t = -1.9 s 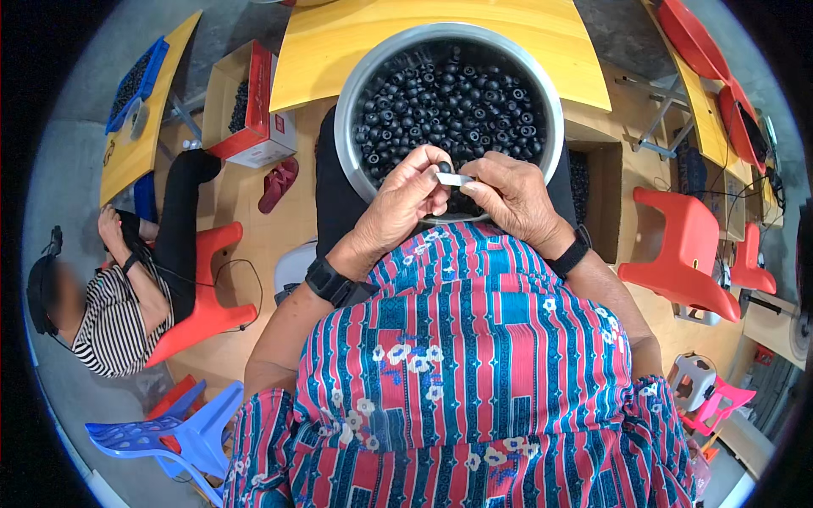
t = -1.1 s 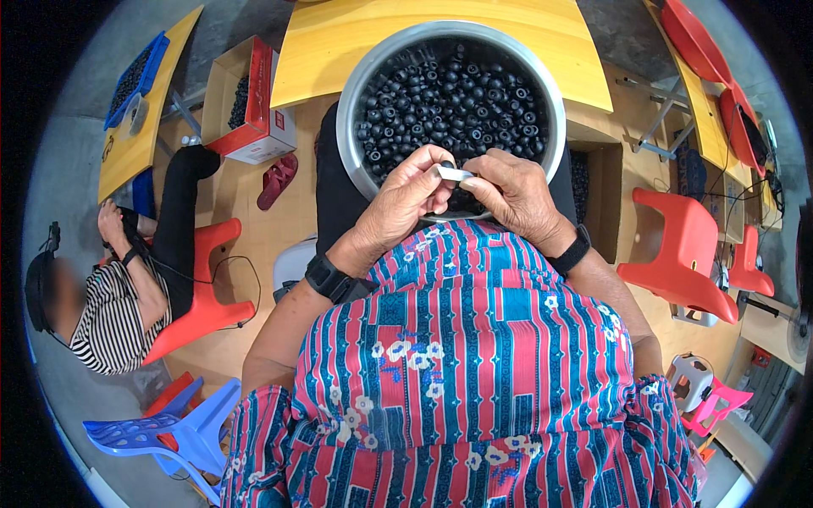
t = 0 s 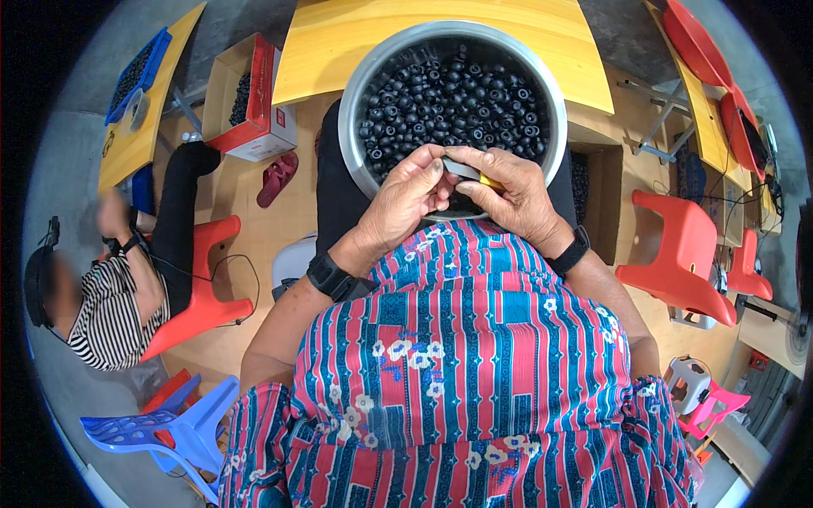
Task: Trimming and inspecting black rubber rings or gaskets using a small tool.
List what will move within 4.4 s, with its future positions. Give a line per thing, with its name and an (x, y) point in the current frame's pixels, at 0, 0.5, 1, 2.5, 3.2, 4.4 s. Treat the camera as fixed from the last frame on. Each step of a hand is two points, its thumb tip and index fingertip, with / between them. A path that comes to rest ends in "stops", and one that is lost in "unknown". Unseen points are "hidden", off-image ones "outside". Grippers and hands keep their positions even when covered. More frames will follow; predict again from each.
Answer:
small yellow-handled knife: (475, 175) (471, 181) (471, 178) (473, 154) (496, 132) (482, 170)
left hand: (437, 162)/(454, 158) (432, 161)/(448, 158) (438, 158)/(452, 165) (445, 171)/(456, 175) (423, 162)/(430, 143) (450, 167)/(464, 172)
right hand: (462, 188)/(452, 151) (461, 194)/(448, 155) (463, 188)/(466, 171) (471, 168)/(476, 160) (500, 141)/(488, 150) (463, 186)/(461, 162)

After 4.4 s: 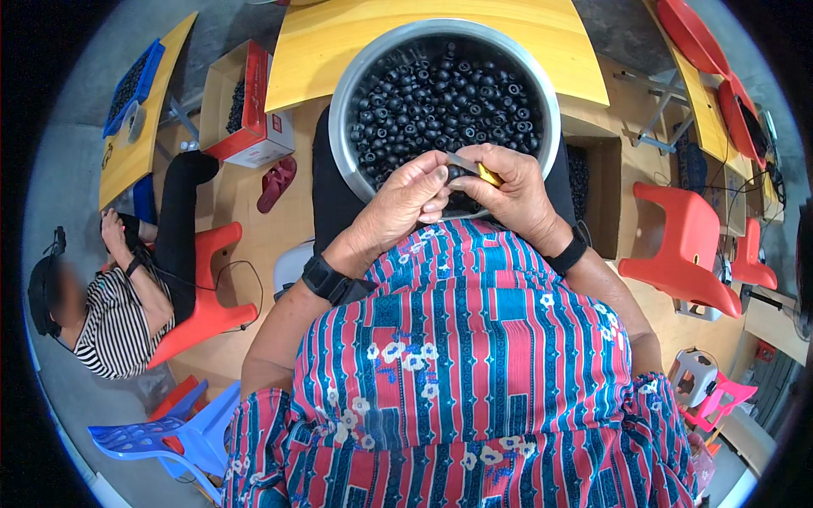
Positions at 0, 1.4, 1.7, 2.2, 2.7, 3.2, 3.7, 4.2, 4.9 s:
small yellow-handled knife: (476, 169) (463, 176) (463, 152) (470, 177) (464, 185) (468, 176) (506, 144) (503, 146) (487, 158)
black rubber ring: (453, 173) (444, 168) (441, 170) (440, 169) (436, 169) (441, 164) hidden hidden hidden
left hand: (444, 168)/(458, 171) (432, 160)/(450, 172) (435, 162)/(450, 174) (429, 156)/(447, 162) (424, 154)/(443, 157) (428, 160)/(447, 162) (429, 178)/(439, 161) (429, 181)/(439, 160) (430, 153)/(445, 161)
right hand: (457, 186)/(454, 162) (457, 186)/(463, 174) (465, 162)/(473, 163) (456, 191)/(447, 153) (456, 195)/(437, 155) (456, 188)/(445, 148) (484, 148)/(485, 120) (480, 152)/(481, 124) (461, 175)/(461, 143)

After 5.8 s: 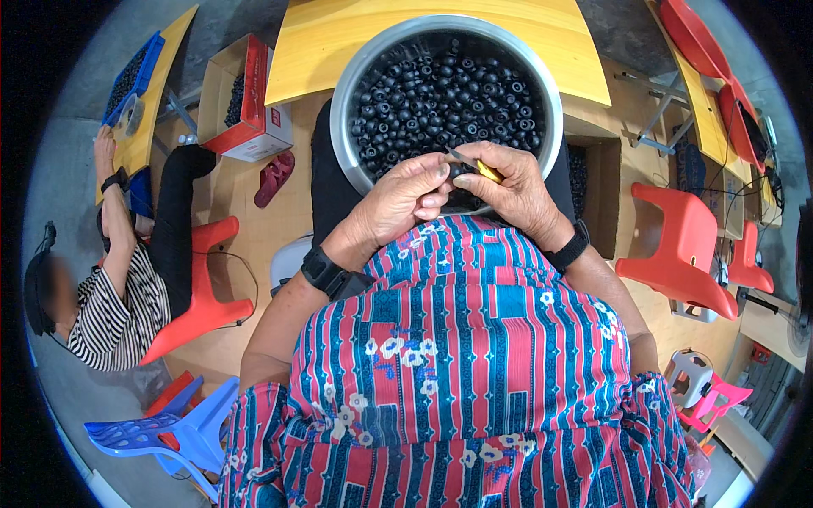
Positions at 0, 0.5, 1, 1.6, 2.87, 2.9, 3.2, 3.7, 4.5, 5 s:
small yellow-handled knife: (478, 166) (466, 172) (464, 172) (464, 171) (475, 162) (475, 162) (473, 171) (491, 175) (520, 144) (493, 158)
black rubber ring: (456, 171) (442, 159) (443, 161) (443, 160) (446, 162) (446, 162) (448, 160) (444, 157) hidden hidden
left hand: (443, 165)/(454, 170) (431, 151)/(444, 162) (431, 156)/(446, 161) (434, 155)/(447, 160) (433, 155)/(452, 158) (434, 155)/(454, 157) (437, 161)/(452, 161) (433, 150)/(448, 158) (459, 151)/(458, 131) (448, 161)/(459, 160)
right hand: (458, 182)/(454, 158) (459, 183)/(462, 173) (459, 183)/(463, 173) (459, 181)/(464, 172) (454, 174)/(453, 147) (453, 173)/(451, 146) (462, 173)/(454, 150) (476, 178)/(477, 171) (497, 146)/(501, 146) (464, 169)/(465, 141)

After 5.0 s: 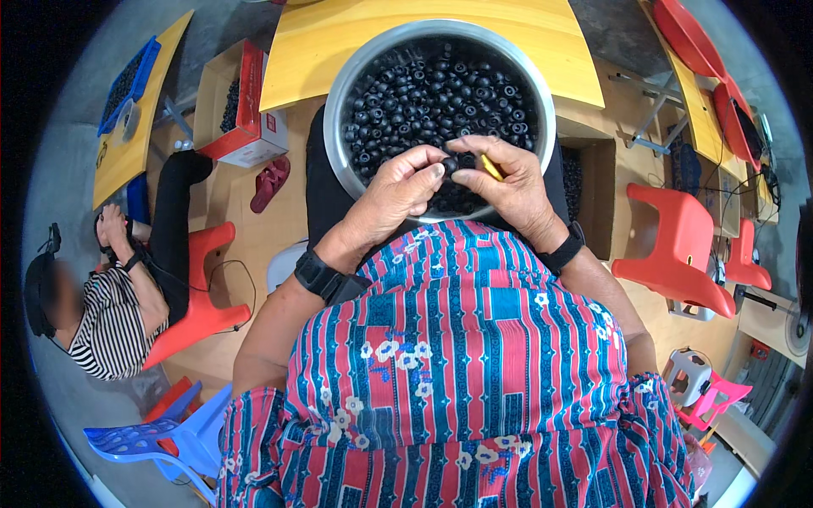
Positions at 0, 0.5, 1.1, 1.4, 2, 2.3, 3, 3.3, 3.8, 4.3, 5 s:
small yellow-handled knife: (485, 163) (473, 169) (458, 178) (458, 176) (456, 175) (457, 175) (465, 172) (458, 181) (483, 152) (499, 145) (497, 144)
black rubber ring: (450, 165) (448, 175) (435, 166) (436, 166) (435, 165) (436, 165) (433, 165) (431, 165) (429, 163) hidden hidden
left hand: (441, 166)/(452, 165) (436, 167)/(450, 172) (423, 161)/(439, 168) (422, 162)/(439, 168) (422, 162)/(440, 166) (423, 163)/(440, 167) (421, 159)/(439, 160) (420, 161)/(437, 159) (416, 158)/(439, 161) (420, 135)/(422, 122) (423, 131)/(423, 116)
right hand: (457, 174)/(457, 146) (452, 189)/(451, 159) (452, 187)/(457, 178) (452, 186)/(459, 177) (451, 185)/(458, 176) (451, 184)/(460, 176) (451, 182)/(445, 150) (448, 194)/(434, 156) (463, 164)/(465, 131) (478, 149)/(483, 124) (477, 149)/(479, 126)

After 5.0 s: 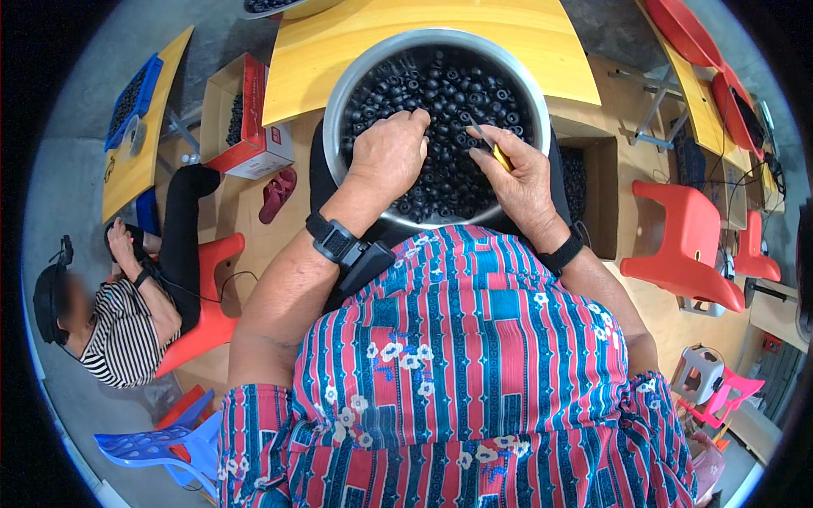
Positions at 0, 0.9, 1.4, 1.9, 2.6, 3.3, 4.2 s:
small yellow-handled knife: (494, 149) (482, 167) (476, 170) (482, 156) (454, 180) (455, 179) (467, 178)
left hand: (422, 139)/(421, 124) (437, 175)/(444, 172) (445, 176)/(453, 178) (431, 173)/(443, 170) stops
right hand: (474, 155)/(475, 131) (459, 180)/(459, 169) (450, 192)/(450, 160) (463, 171)/(465, 152) (451, 191)/(455, 182) (452, 188)/(457, 180) (454, 186)/(443, 158)

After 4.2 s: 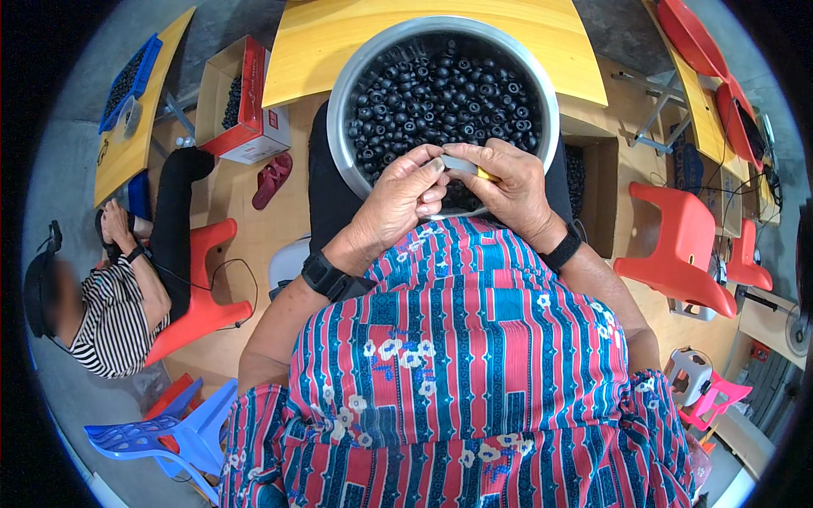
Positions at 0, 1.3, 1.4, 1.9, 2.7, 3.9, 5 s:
small yellow-handled knife: (474, 169) (464, 170) (472, 157) (472, 146) (472, 131) (478, 133) (475, 166)
black rubber ring: (445, 164) (440, 161) (446, 165) (558, 133) hidden hidden hidden
black rubber ring: hidden hidden hidden hidden hidden (414, 155) (456, 171)
left hand: (437, 158)/(450, 159) (435, 162)/(446, 161) (439, 167)/(449, 166) (559, 121)/(560, 131) (442, 116)/(455, 111) (427, 167)/(417, 153) (443, 165)/(459, 172)
right hand: (460, 177)/(450, 148) (456, 182)/(465, 167) (464, 166)/(473, 158) (441, 167)/(448, 158) (473, 138)/(477, 148) (481, 142)/(482, 150) (454, 182)/(453, 159)

